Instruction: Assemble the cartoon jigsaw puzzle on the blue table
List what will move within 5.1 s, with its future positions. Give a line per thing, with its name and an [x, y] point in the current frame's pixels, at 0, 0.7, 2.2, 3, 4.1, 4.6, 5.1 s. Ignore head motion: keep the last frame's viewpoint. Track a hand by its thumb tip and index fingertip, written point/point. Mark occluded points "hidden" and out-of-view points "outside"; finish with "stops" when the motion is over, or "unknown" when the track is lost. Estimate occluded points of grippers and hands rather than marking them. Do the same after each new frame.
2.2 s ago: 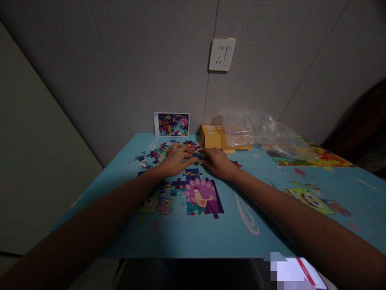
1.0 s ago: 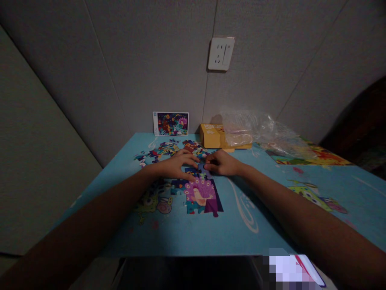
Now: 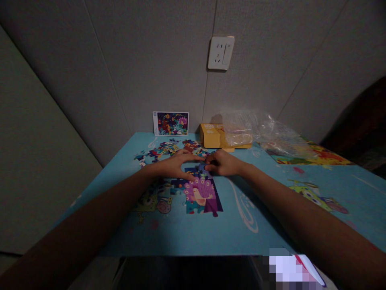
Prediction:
left hand: [195, 182]/[204, 162] [195, 181]/[203, 168] [194, 181]/[199, 173] [194, 182]/[197, 174] [193, 167]/[195, 163] [193, 166]/[197, 157] [192, 166]/[199, 144]
right hand: [206, 169]/[212, 171] [205, 170]/[209, 168] [206, 171]/[206, 166] [207, 170]/[206, 167] [205, 158]/[207, 157] [206, 160]/[206, 156] [208, 150]/[208, 154]

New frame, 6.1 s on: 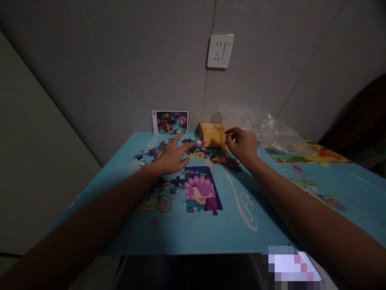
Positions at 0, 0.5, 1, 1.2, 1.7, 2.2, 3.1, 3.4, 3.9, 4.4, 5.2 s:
orange and blue puzzle piece: hidden [215, 157] [207, 151] [218, 146] [218, 156] hidden hidden hidden hidden hidden hidden
dark purple puzzle piece: hidden hidden hidden hidden hidden [234, 165] [234, 165] [231, 164] [228, 161] [215, 148] hidden
left hand: [188, 159]/[193, 145] [189, 162]/[191, 158] [192, 166]/[204, 150] [190, 163]/[201, 148] [191, 164]/[198, 145] [190, 164]/[195, 145] [191, 165]/[196, 156] [191, 165]/[196, 156] [190, 165]/[195, 156] [191, 165]/[196, 155] [190, 161]/[194, 154]
right hand: [227, 135]/[225, 133] [217, 160]/[219, 155] [210, 149]/[211, 152] [222, 142]/[221, 144] [216, 155]/[224, 155] [216, 141]/[221, 147] [222, 152]/[224, 149] [226, 166]/[226, 161] [224, 163]/[225, 159] [214, 145]/[218, 149] [199, 166]/[196, 159]

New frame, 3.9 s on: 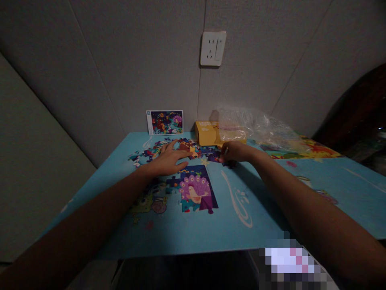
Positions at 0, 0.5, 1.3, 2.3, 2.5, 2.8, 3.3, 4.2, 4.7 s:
dark purple puzzle piece: [224, 160] [211, 146] hidden hidden hidden hidden hidden hidden hidden
red-brown puzzle piece: [185, 147] [185, 147] [185, 147] [184, 152] [185, 152] [187, 152] [201, 152] hidden hidden
navy puzzle piece with orange pattern: hidden hidden hidden hidden hidden hidden [186, 142] [187, 142] [185, 152]
left hand: [186, 164]/[191, 155] [187, 164]/[192, 154] [186, 160]/[190, 153] [184, 157]/[182, 153] [185, 157]/[183, 151] [185, 157]/[188, 148] [184, 154]/[186, 144] [183, 155]/[187, 154] [179, 150]/[183, 141]
right hand: [220, 161]/[221, 158] [210, 144]/[214, 148] [195, 165]/[192, 158] [197, 162]/[192, 155] [198, 159]/[196, 153] [199, 157]/[197, 147] [208, 151]/[202, 152] [191, 148]/[188, 142] [188, 155]/[186, 145]

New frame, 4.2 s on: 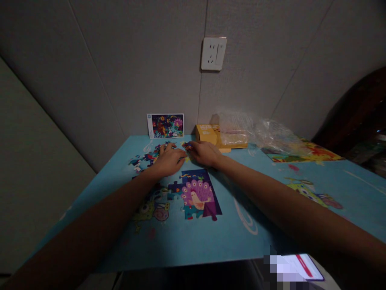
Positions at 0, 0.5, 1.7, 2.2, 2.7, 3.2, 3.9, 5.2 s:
navy puzzle piece with orange pattern: [188, 147] [186, 157] hidden hidden hidden hidden hidden hidden
blue and violet puzzle piece: hidden hidden [192, 156] [204, 154] hidden hidden hidden hidden
navy and yellow puzzle piece: hidden hidden hidden hidden [187, 155] [191, 159] [197, 156] hidden
left hand: [184, 159]/[188, 158] [180, 155]/[184, 145] [192, 164]/[197, 147] [186, 164]/[181, 156] [188, 161]/[191, 153] [186, 155]/[186, 155] [163, 147]/[156, 143] [179, 149]/[180, 147]
right hand: [192, 152]/[189, 146] [189, 159]/[187, 149] [196, 156]/[192, 147] [209, 153]/[205, 149] [194, 155]/[191, 149] [194, 160]/[194, 161] [203, 155]/[204, 156] [193, 153]/[196, 161]

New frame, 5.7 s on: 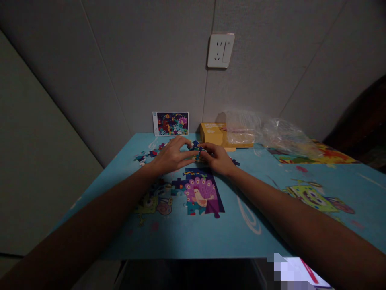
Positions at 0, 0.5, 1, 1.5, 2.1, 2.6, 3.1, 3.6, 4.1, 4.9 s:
purple and white puzzle piece: hidden hidden hidden [166, 144] [181, 141] [199, 149] [196, 150] [194, 154] [204, 148] [202, 151]
left hand: [193, 160]/[198, 153] [190, 150]/[195, 145] [162, 134]/[161, 127] [171, 148]/[164, 145] [185, 150]/[179, 146] [191, 158]/[193, 151] [191, 149]/[193, 150] [193, 151]/[193, 152] [165, 141]/[165, 138] [178, 157]/[171, 150]
right hand: [200, 152]/[195, 150] [201, 152]/[196, 149] [208, 149]/[204, 148] [205, 153]/[204, 151] [196, 152]/[196, 145] [199, 147]/[206, 156] [196, 154]/[196, 152] [195, 156]/[190, 155] [205, 147]/[207, 150] [203, 148]/[203, 147]

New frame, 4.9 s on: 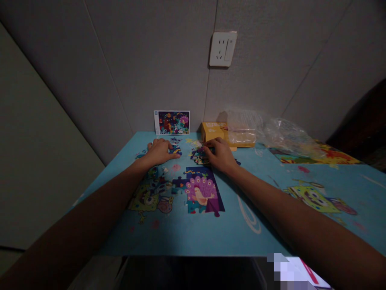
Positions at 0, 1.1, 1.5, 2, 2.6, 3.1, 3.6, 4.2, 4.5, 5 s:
red and teal puzzle piece: hidden [159, 152] [160, 150] [167, 150] [172, 154] stops
purple edge puzzle piece: hidden hidden hidden hidden hidden [158, 164] [194, 153] [203, 171] [217, 210] [218, 217]
teal and lime green puzzle piece: hidden hidden hidden hidden hidden hidden hidden [202, 185] [219, 225] [219, 233]
left hand: [179, 156]/[172, 149] [161, 146]/[155, 147] [163, 145]/[157, 143] [170, 144]/[168, 144] [150, 182]/[153, 158] [168, 159]/[174, 143] [192, 153]/[197, 145] [201, 174]/[199, 168] [202, 186]/[201, 180] [206, 193]/[202, 188]
right hand: [204, 147]/[204, 146] [198, 156]/[195, 151] [197, 157]/[196, 151] [197, 157]/[195, 151] [196, 158]/[194, 153] [195, 156]/[192, 151] [194, 155]/[200, 161] [199, 176]/[207, 176] [213, 215]/[221, 207] [214, 229]/[226, 215]

